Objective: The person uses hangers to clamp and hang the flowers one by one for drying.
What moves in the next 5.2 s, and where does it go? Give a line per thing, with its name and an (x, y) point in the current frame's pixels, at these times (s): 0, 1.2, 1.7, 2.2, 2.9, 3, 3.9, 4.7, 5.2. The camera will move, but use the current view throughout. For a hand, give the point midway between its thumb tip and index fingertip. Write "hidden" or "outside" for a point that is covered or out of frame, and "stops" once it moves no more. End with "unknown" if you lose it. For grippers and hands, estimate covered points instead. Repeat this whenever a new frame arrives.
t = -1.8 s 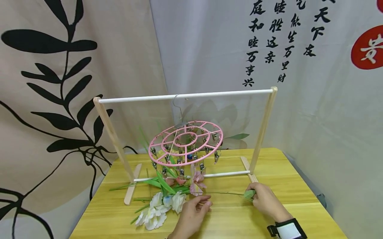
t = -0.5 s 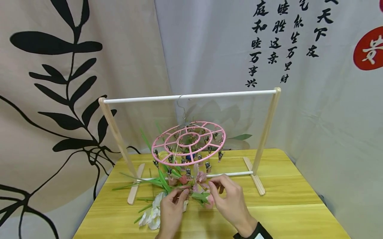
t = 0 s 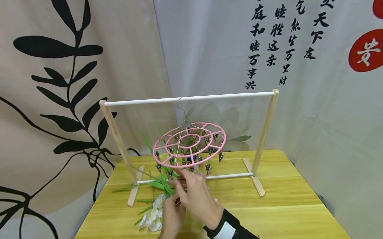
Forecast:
pink rose with leafy stem: hidden (208, 205) (206, 206) (208, 208) (207, 209) (206, 209) (196, 202) (185, 183) (188, 199)
left hand: (186, 195) (188, 185) (189, 187) (191, 187) (189, 182) (189, 182) (179, 180) (160, 177) (142, 198)
right hand: (172, 177) (179, 171) (186, 171) (184, 172) (182, 173) (182, 173) (187, 180) (203, 200) (196, 209)

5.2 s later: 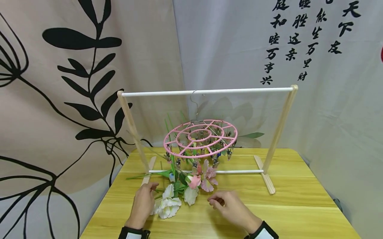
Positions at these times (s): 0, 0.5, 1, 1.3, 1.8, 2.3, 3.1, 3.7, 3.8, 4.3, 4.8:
large white flower with stem: (168, 206) (172, 206) (179, 206) (186, 207) (205, 200) (213, 204) (227, 208) (220, 200) stops
left hand: (154, 188) (165, 190) (167, 188) (172, 191) (183, 195) (192, 197) (210, 194) (205, 181) (203, 180) (205, 176) (206, 176)
right hand: (206, 202) (203, 206) (209, 205) (211, 203) (221, 192) (219, 170) (201, 167) (202, 165) (204, 165) (205, 167) (202, 168)

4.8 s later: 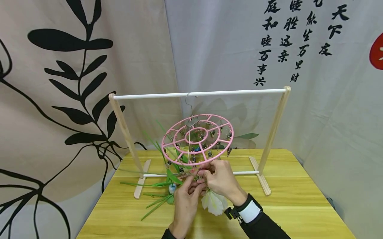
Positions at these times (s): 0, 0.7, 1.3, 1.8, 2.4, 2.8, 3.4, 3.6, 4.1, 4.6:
large white flower with stem: (215, 202) (211, 205) (204, 198) (195, 192) (179, 187) (192, 191) stops
pale pink iris with stem: (206, 180) (206, 180) (206, 180) (206, 180) (206, 180) (206, 180) (206, 180) (213, 185) (227, 187) (240, 180)
tulip with long green leaves: hidden hidden hidden hidden hidden hidden hidden hidden (209, 191) (217, 189)
left hand: (201, 179) (198, 177) (189, 175) (177, 171) (166, 169) (152, 177) (163, 203) (167, 203) (180, 209) (196, 209)
right hand: (197, 171) (194, 170) (197, 173) (209, 183) (218, 195) (218, 207) (212, 219) (212, 217) (215, 210) (219, 197)

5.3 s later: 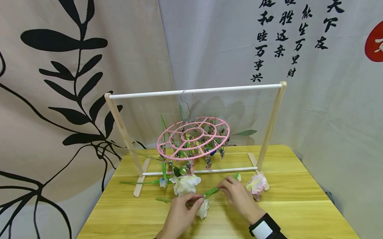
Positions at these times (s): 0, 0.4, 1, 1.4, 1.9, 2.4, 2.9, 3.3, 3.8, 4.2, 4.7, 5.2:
tulip with long green leaves: (218, 188) (216, 173) (217, 188) (215, 189) (202, 191) (198, 192) (198, 191) (198, 191) (198, 189) (198, 188) (197, 189) (194, 186)
left hand: (202, 199) (200, 190) (210, 183) (208, 183) (197, 186) (193, 182) (194, 182) (194, 181) (194, 180) (195, 180) (195, 180) (189, 178)
right hand: (216, 189) (218, 176) (206, 181) (202, 181) (194, 172) (183, 168) (183, 168) (187, 168) (189, 169) (188, 169) stops

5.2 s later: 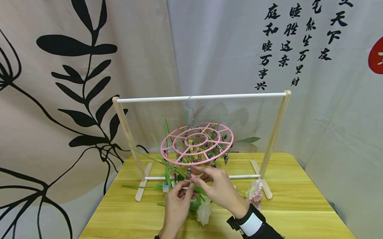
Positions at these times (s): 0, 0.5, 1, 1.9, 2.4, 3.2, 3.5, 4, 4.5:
pale pink iris with stem: (256, 193) (256, 193) (256, 193) (256, 193) (258, 187) (242, 182) (221, 202) (228, 213) (225, 209)
tulip with long green leaves: (199, 191) (194, 187) (185, 180) (173, 178) (174, 179) (178, 181) (178, 181) (178, 181) hidden
left hand: (192, 183) (182, 180) (173, 174) (161, 167) (161, 165) (183, 189) (204, 194) stops
right hand: (189, 174) (202, 187) (219, 186) (230, 188) (233, 190) (222, 194) (209, 195) (206, 194) (205, 169)

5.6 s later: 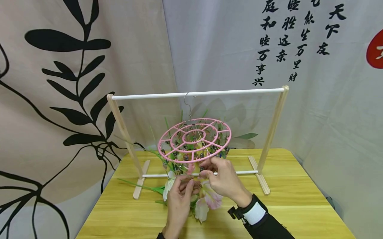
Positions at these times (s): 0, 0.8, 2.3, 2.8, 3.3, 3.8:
pale pink iris with stem: (213, 197) (216, 199) (191, 191) (183, 189) (177, 190) (187, 192)
left hand: (192, 180) (194, 178) (174, 174) (167, 169) (164, 170) (169, 181)
right hand: (198, 170) (198, 172) (211, 178) (205, 195) (206, 196) (211, 189)

